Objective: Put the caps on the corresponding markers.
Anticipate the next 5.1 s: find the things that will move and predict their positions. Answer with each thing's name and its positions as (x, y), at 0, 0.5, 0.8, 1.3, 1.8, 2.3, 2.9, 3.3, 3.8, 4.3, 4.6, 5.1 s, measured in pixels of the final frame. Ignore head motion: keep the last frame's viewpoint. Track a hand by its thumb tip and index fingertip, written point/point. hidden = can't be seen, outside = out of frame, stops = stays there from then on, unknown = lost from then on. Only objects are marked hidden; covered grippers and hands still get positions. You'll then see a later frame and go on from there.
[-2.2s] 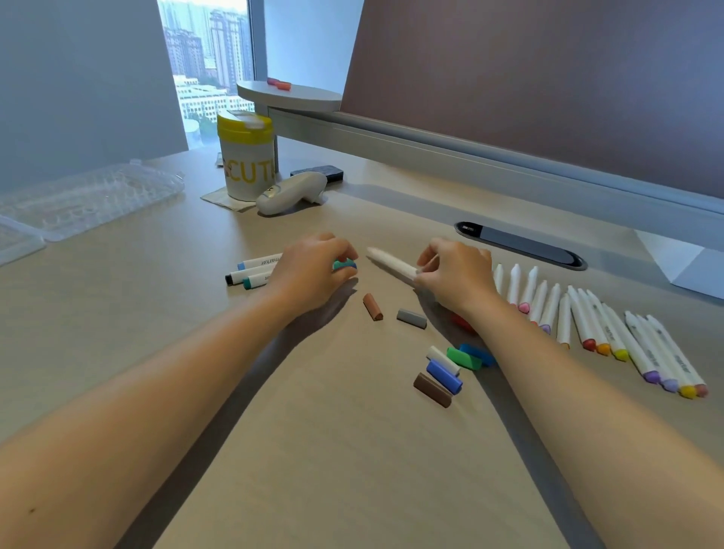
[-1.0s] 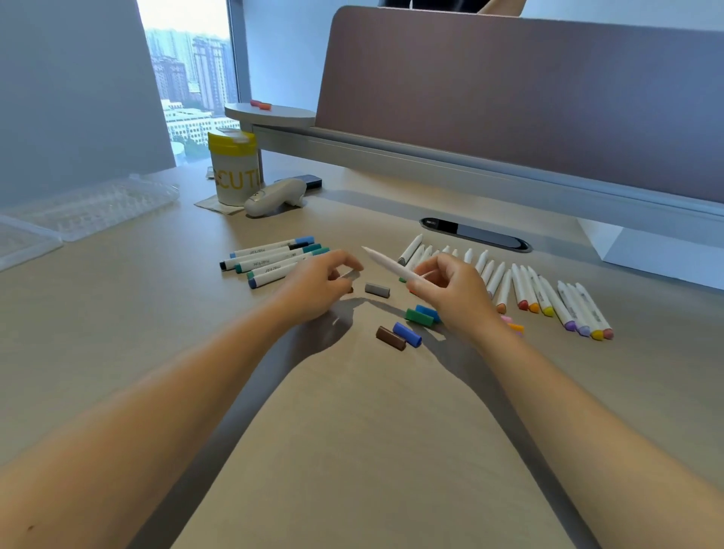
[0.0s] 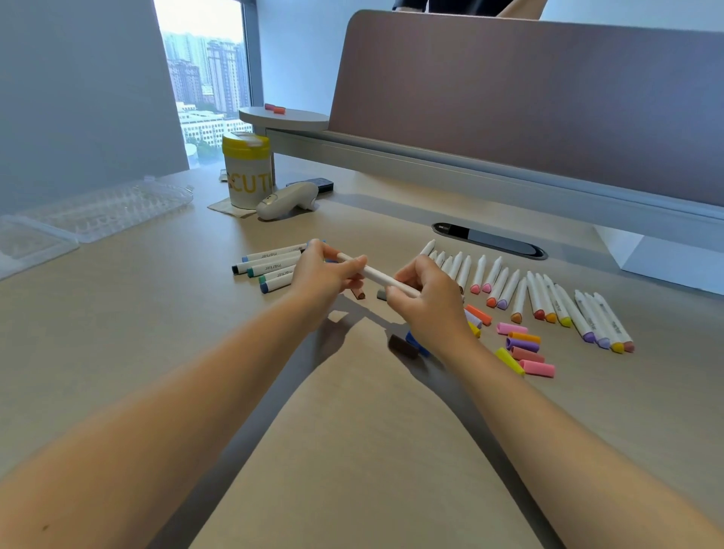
white marker with white tip: (387, 280) (329, 285) (328, 252) (308, 260) (310, 273) stops
white marker with gray tip: (427, 250) (427, 250) (427, 250) (379, 259) (411, 240) (412, 256) (404, 272) (397, 260) (339, 285) (321, 284) (311, 283) (295, 282)
gray cap: (381, 295) (381, 295) (381, 295) (381, 295) (394, 296) (364, 259) (365, 267) (356, 250) (326, 226) (348, 255) (335, 256) (336, 259)
white marker with green tip: (421, 270) (421, 270) (421, 270) (421, 270) (421, 270) (421, 270) (421, 270) (421, 270) (421, 270) (421, 270) (390, 261) (464, 262)
left hand: (363, 255)/(345, 251) (344, 256)/(342, 227) (344, 253)/(345, 241) (347, 258)/(346, 249) (395, 288)/(396, 277) (362, 262)/(365, 256) (363, 263)/(369, 264) (355, 250)/(358, 248) (333, 230)/(344, 225) (350, 255)/(344, 259) (343, 257)/(337, 241) (427, 312)/(430, 303)
right hand: (387, 281)/(391, 280) (413, 258)/(412, 251) (407, 261)/(412, 249) (397, 260)/(398, 253) (423, 250)/(416, 245) (426, 255)/(417, 251) (399, 270)/(408, 249) (391, 255)/(405, 252) (424, 248)/(422, 246) (398, 272)/(404, 270) (403, 270)/(398, 257) (461, 265)/(455, 267)

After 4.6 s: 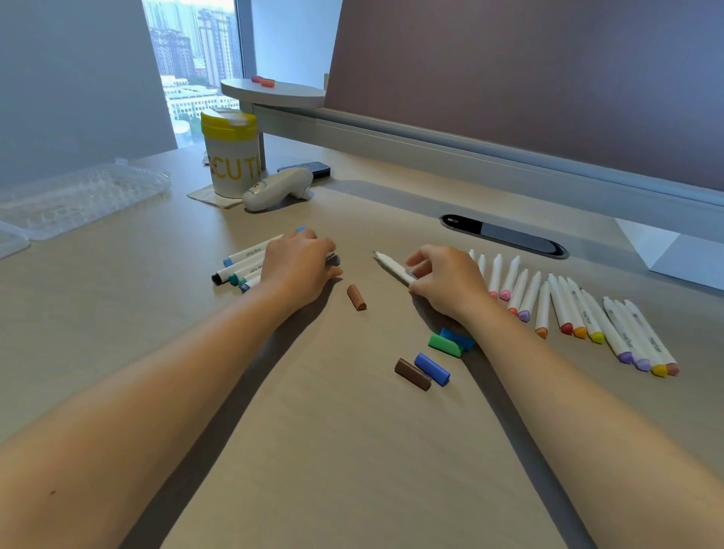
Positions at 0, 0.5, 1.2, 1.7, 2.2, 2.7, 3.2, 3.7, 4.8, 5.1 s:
white marker with gray tip: (305, 306) (282, 309) stops
white marker with green tip: (397, 269) (507, 289) (519, 340) (462, 356) (437, 353) (425, 333) (306, 303) hidden (282, 355) (282, 355)
green cap: (446, 345) (446, 345) (393, 284) (367, 283) (362, 285) (360, 260) (344, 238) (334, 265) stops
white marker with light brown tip: hidden (454, 282) (454, 282) (454, 282) (454, 282) (454, 282) (454, 282) (395, 273) (457, 295) (443, 286)
light brown cap: (356, 297) (356, 297) (356, 297) (356, 297) (356, 297) (356, 297) (356, 297) (356, 297) (361, 307) (367, 309)
left hand: (341, 258)/(333, 238) (438, 327)/(441, 315) (397, 283)/(406, 262) (369, 255)/(359, 266) (358, 261)/(357, 268) (381, 257)/(367, 249) (342, 244)/(340, 216) (332, 263)/(336, 246) (372, 307)/(367, 292) (367, 303)/(360, 291)
right hand: (409, 274)/(404, 258) (482, 274)/(473, 275) (461, 301)/(466, 293) (424, 304)/(415, 290) (406, 305)/(407, 295) (401, 282)/(406, 284) (447, 262)/(444, 247) (411, 273)/(412, 272) (442, 290)/(438, 266) (436, 292)/(433, 276)

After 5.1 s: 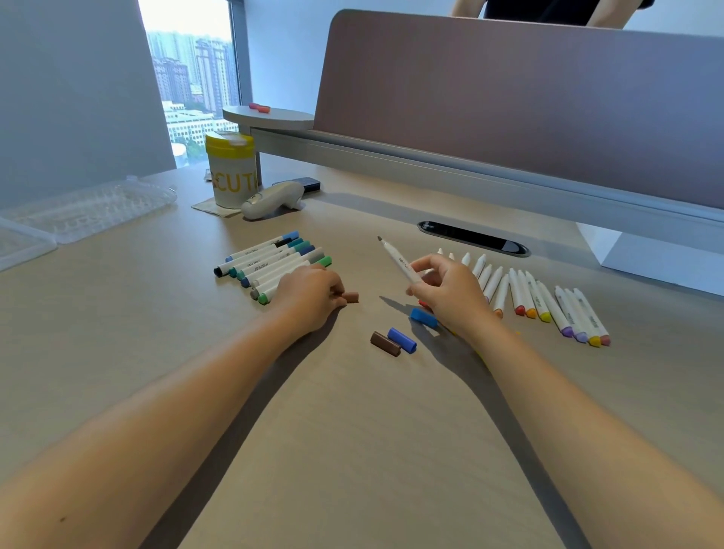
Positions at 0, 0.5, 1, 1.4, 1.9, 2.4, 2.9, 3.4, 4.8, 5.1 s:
white marker with light brown tip: (404, 266) (397, 277) (390, 279) (378, 262) (314, 292) (307, 290) (299, 288) stops
light brown cap: (350, 298) (351, 276) (353, 279) (351, 252) (348, 235) (339, 263) stops
white marker with dark blue tip: (429, 270) (429, 270) (429, 270) (429, 270) (429, 270) (400, 265) (431, 260) (453, 287) (402, 289) (397, 282)
dark blue cap: (402, 340) (402, 340) (402, 340) (402, 340) (402, 340) (402, 340) (402, 340) (403, 336) (363, 281) (360, 279)
left hand: (349, 291)/(343, 283) (349, 274)/(350, 267) (351, 277)/(356, 276) (355, 255)/(354, 250) (345, 236)/(345, 228) (341, 262)/(333, 248) (395, 312)/(379, 295) (420, 333)/(389, 312) (357, 273)/(358, 273) (357, 275)/(356, 274)
right hand: (406, 279)/(404, 266) (404, 277)/(397, 269) (386, 276)/(392, 262) (382, 263)/(390, 260) (437, 260)/(440, 247) (400, 271)/(400, 262) (427, 262)/(424, 245) (442, 282)/(441, 263) (401, 282)/(398, 274) (395, 273)/(403, 257)

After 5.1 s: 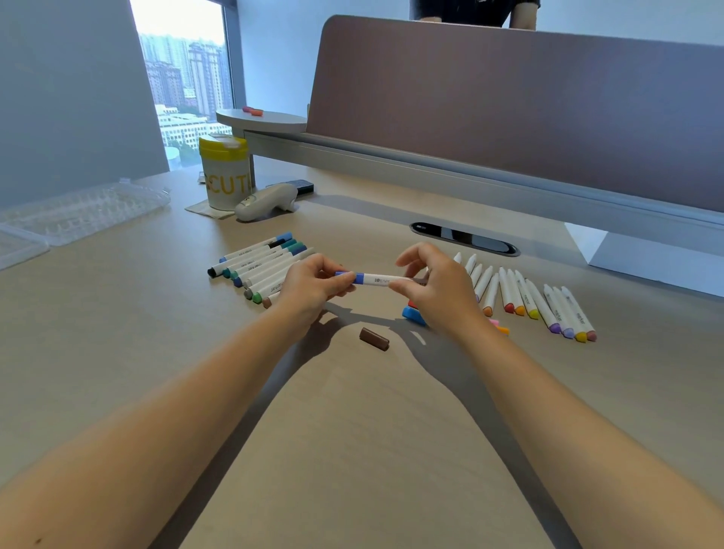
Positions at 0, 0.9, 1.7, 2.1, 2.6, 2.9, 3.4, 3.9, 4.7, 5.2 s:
white marker with dark blue tip: (388, 280) (324, 281) (309, 286) (301, 289) stops
dark blue cap: (352, 277) (342, 234) (343, 266) (337, 265) stops
white marker with light blue tip: (430, 257) (430, 257) (388, 260) (444, 231) (461, 256) (428, 256) (401, 281) (390, 281) (342, 289) (335, 294)
light blue cap: (413, 316) (413, 316) (413, 316) (413, 316) (419, 305) (377, 272) (355, 269) (353, 270) (346, 245) (357, 263)
white marker with dark brown tip: (437, 260) (437, 260) (437, 260) (437, 260) (437, 260) (437, 260) (437, 260) (437, 260) (437, 260) (408, 257)
left hand: (350, 274)/(348, 273) (336, 244)/(343, 242) (344, 263)/(340, 252) (399, 299)/(403, 285) (415, 299)/(409, 290) (378, 268)/(386, 259) (356, 249)/(355, 262) (356, 251)/(346, 262) (344, 249)/(342, 229) (352, 262)/(350, 250)
right hand: (386, 271)/(394, 256) (423, 262)/(420, 255) (404, 269)/(405, 259) (435, 263)/(435, 241) (455, 265)/(450, 265) (438, 261)/(430, 266) (401, 288)/(403, 277) (386, 286)/(389, 278) (424, 264)/(426, 253) (415, 278)/(415, 282)

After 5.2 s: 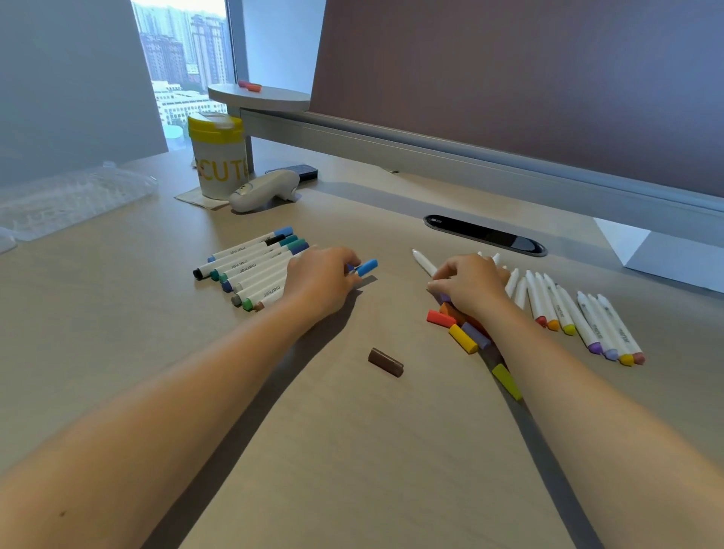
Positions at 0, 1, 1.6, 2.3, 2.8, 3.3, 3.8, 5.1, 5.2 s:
white marker with light blue tip: (334, 302) (308, 301) stops
white marker with dark brown tip: (428, 266) (543, 295) (484, 338) (448, 342) (444, 330) (389, 333) hidden (320, 304) (320, 304)
dark brown cap: (386, 362) (386, 362) (388, 325) (388, 306) (398, 303) (391, 264) (388, 269) (374, 284) (374, 284)
white marker with coral pink tip: hidden (476, 267) (476, 267) (476, 267) (476, 267) (476, 267) (476, 267) (617, 344) (618, 345)
left hand: (360, 264)/(357, 250) (415, 338)/(411, 315) (399, 319)/(404, 300) (387, 276)/(385, 293) (405, 272)/(392, 282) (395, 276)/(385, 237) (383, 267)/(384, 256) (554, 381)/(539, 360) (557, 381)/(541, 359)
right hand: (431, 283)/(431, 287) (524, 272)/(511, 273) (461, 331)/(475, 318) (433, 328)/(433, 313) (424, 313)/(431, 307) (483, 289)/(472, 275) (457, 273)/(463, 271) (622, 338)/(611, 335) (624, 339)/(616, 337)

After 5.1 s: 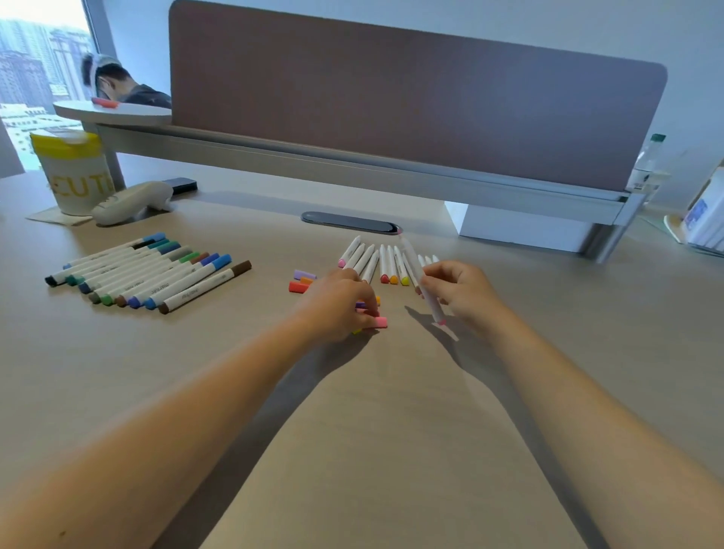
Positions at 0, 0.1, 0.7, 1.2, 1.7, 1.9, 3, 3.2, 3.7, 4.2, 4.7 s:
white marker with coral pink tip: (422, 280) (423, 281) (421, 285) (354, 284) (314, 290) (312, 288) (223, 309) (220, 306) (215, 297) (210, 288) (210, 288)
coral pink cap: (378, 323) (379, 322) (377, 306) (296, 272) (273, 278) (275, 277) (261, 247) (260, 252) (255, 265) stops
white marker with light pink tip: (350, 251) (350, 251) (350, 251) (350, 251) (350, 251) (350, 251) (350, 251) (350, 251) (298, 251) (380, 246) (397, 258)
left hand: (384, 316)/(377, 305) (386, 315)/(380, 304) (384, 298)/(375, 290) (300, 264)/(303, 251) (272, 255)/(261, 265) (278, 255)/(265, 265) (260, 245)/(259, 224) (260, 250)/(258, 242) (259, 263)/(256, 251) (339, 283)/(342, 274) (352, 277)/(351, 270)
right hand: (419, 273)/(413, 272) (421, 274)/(416, 273) (412, 280)/(409, 280) (358, 289)/(359, 291) (318, 295)/(320, 286) (309, 289)/(312, 282) (346, 244)/(346, 235) (334, 247)/(344, 243) (315, 254)/(317, 247) (373, 241)/(374, 247) (387, 252)/(387, 255)

